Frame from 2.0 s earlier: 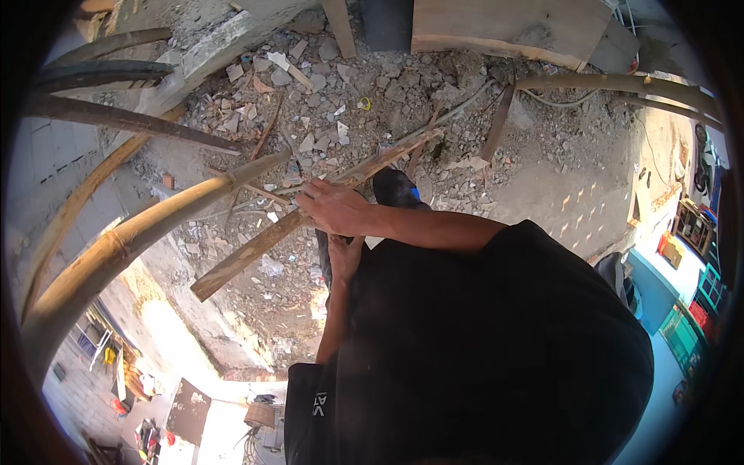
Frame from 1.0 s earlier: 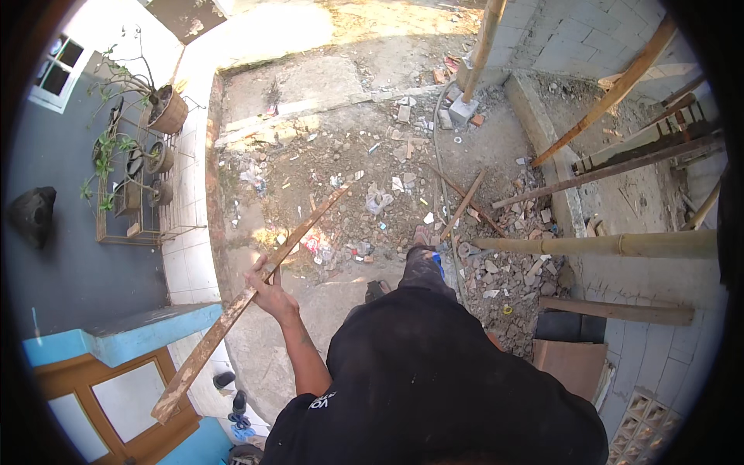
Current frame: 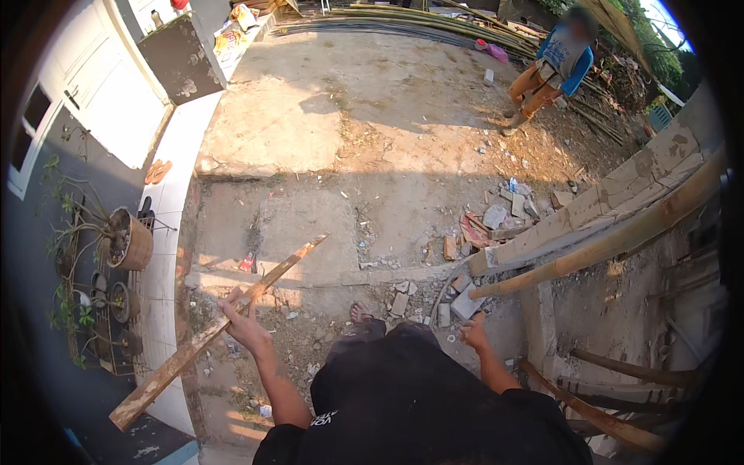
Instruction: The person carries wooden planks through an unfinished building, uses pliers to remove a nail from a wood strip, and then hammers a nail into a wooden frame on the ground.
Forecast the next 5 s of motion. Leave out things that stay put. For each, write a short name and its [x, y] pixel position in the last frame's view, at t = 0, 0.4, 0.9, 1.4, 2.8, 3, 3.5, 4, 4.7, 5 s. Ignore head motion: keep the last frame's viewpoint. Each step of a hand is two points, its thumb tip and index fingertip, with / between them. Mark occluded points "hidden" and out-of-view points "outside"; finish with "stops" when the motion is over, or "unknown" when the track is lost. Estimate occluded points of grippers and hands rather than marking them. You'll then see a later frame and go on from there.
short weathered wooden plank with nails: [238, 308] [263, 172] [292, 107] [329, 33] outside outside outside outside stops
left hand: [219, 304]/[234, 294] [261, 156]/[272, 159] [278, 98]/[289, 104] [338, 29]/[343, 33] outside outside outside outside outside outside
right hand: [462, 329]/[461, 322] [452, 321]/[451, 326] [426, 69]/[427, 69] [441, 143]/[443, 149] [444, 65]/[445, 70] [463, 47]/[464, 51] [449, 24]/[451, 27] [449, 26]/[449, 28] outside outside

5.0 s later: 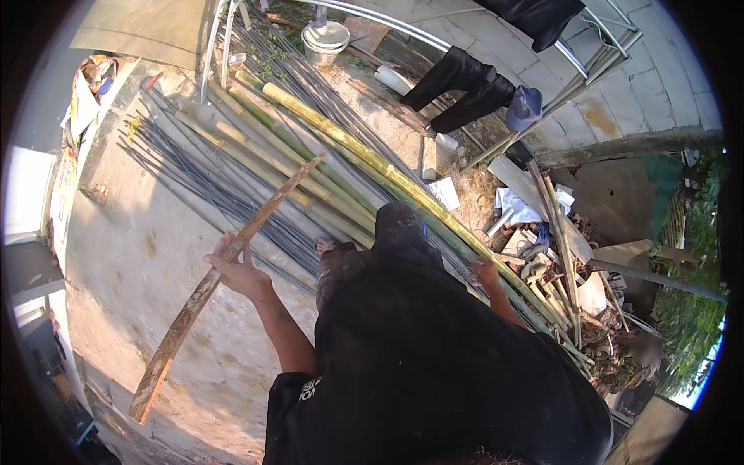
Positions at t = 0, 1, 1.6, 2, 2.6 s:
short weathered wooden plank with nails: [221, 265] [291, 156] [279, 123] [271, 140] [256, 173]
left hand: [204, 260]/[222, 239] [273, 145]/[286, 154] [252, 96]/[255, 112] unknown
right hand: [471, 261]/[473, 257] [398, 97]/[398, 97] [408, 81]/[412, 83] [417, 86]/[419, 88] [423, 81]/[429, 85]

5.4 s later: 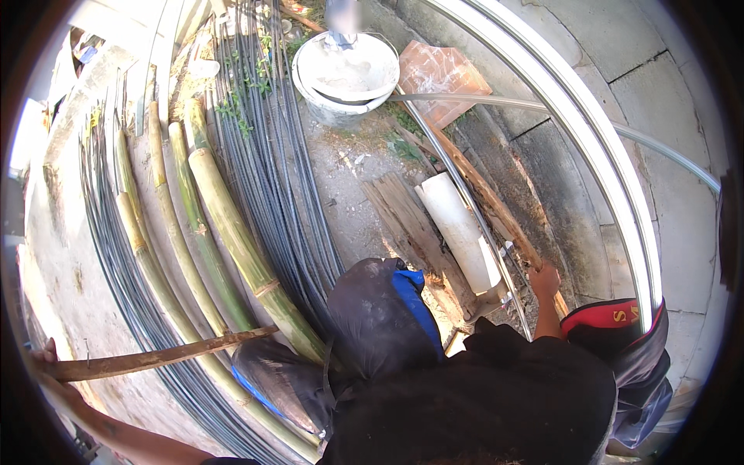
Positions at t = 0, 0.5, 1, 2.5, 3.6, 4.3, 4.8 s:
long thin reddish wooden strip: [523, 244] [516, 249] [538, 265] hidden hidden hidden hidden
right hand: [535, 269]/[541, 266] [515, 266]/[528, 255] [544, 287]/[549, 287] unknown

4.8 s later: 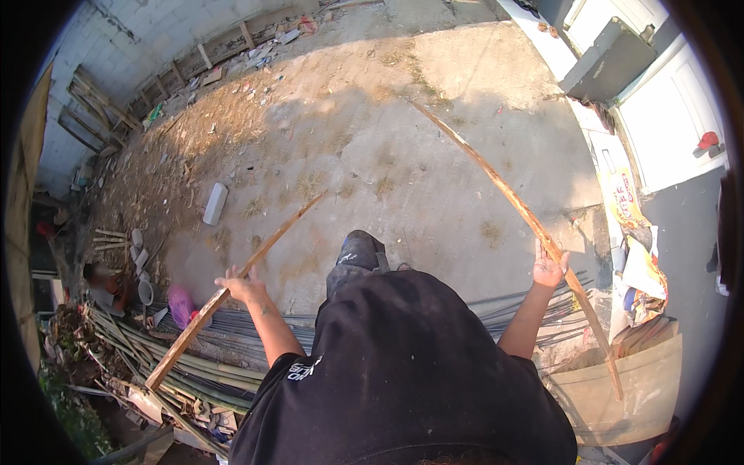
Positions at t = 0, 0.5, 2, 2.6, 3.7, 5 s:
short weathered wooden plank with nails: [229, 287] [248, 206] [295, 7] outside outside outside
long thin reddish wooden strip: [535, 228] [512, 171] [429, 1] outside outside outside
left hand: [215, 279]/[230, 267] [239, 194]/[252, 189] outside/[301, 5] outside outside outside
right hand: [570, 251]/[559, 240] [555, 207]/[541, 200] outside/[480, 3] outside outside outside

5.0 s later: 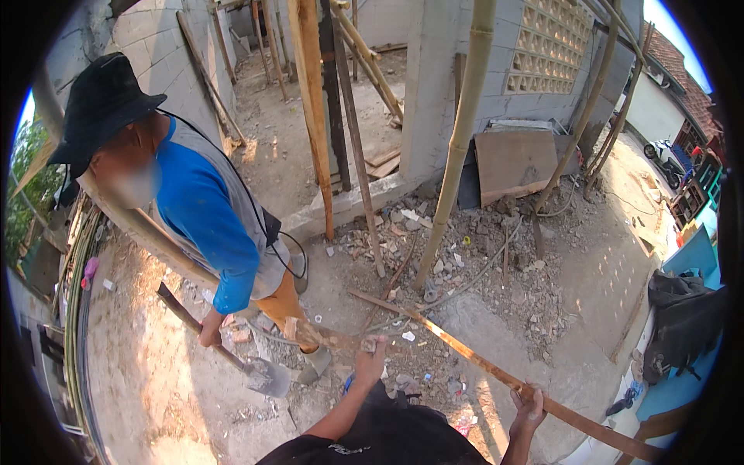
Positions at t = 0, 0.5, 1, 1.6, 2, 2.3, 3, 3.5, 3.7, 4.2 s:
short weathered wooden plank with nails: [349, 342] [316, 310] [280, 210] [272, 169] [271, 145] [266, 135] [256, 100] [258, 79] [254, 72] [268, 64]
long thin reddish wooden strip: [494, 371] [443, 306] [312, 203] [276, 164] [283, 150] [282, 143] [286, 92] [310, 67] [312, 57] [317, 48]
left hand: [381, 340]/[384, 344] [340, 301]/[347, 307] [297, 208]/[305, 217] [281, 171]/[287, 178] [281, 146]/[284, 153] [276, 133]/[279, 139] [262, 98]/[264, 102] [263, 75]/[265, 78] [263, 67]/[265, 70] [276, 60]/[278, 62]
right hand: [538, 391]/[535, 385] [482, 313]/[477, 307] [351, 207]/[347, 200] [297, 193]/[305, 188] [302, 205]/[320, 192] [299, 195]/[313, 191] [282, 117]/[288, 121] [306, 83]/[305, 87] [311, 68]/[312, 70] [317, 57]/[318, 58]

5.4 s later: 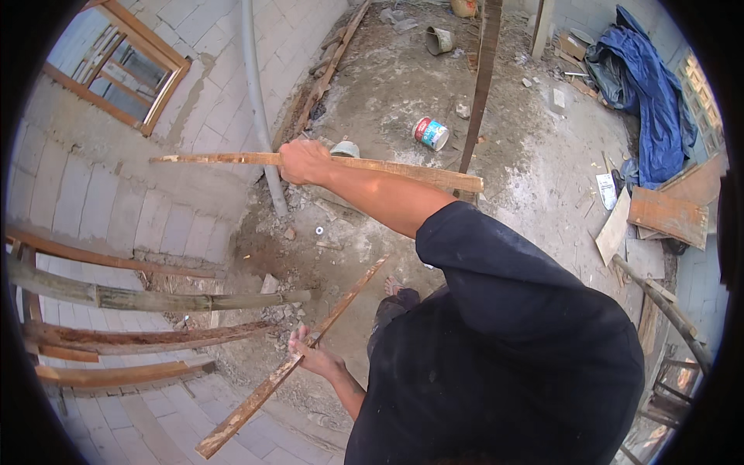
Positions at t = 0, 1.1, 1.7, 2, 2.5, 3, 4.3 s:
short weathered wooden plank with nails: [296, 357] [268, 288] [242, 273] [221, 268] hidden hidden [253, 230]
long thin reddish wooden strip: [308, 163] [261, 145] [244, 143] [247, 134] [246, 135] [252, 136] [240, 145]
left hand: [291, 341]/[295, 332] [279, 267]/[287, 263] [284, 240]/[289, 240] [285, 229]/[289, 230] [295, 218]/[297, 219] [302, 221]/[302, 222] [260, 213]/[271, 212]
right hand: [299, 164]/[299, 159] [313, 151]/[307, 135] [304, 148]/[301, 142] [306, 140]/[304, 133] [298, 140]/[304, 133] [299, 140]/[307, 127] [310, 163]/[311, 146]

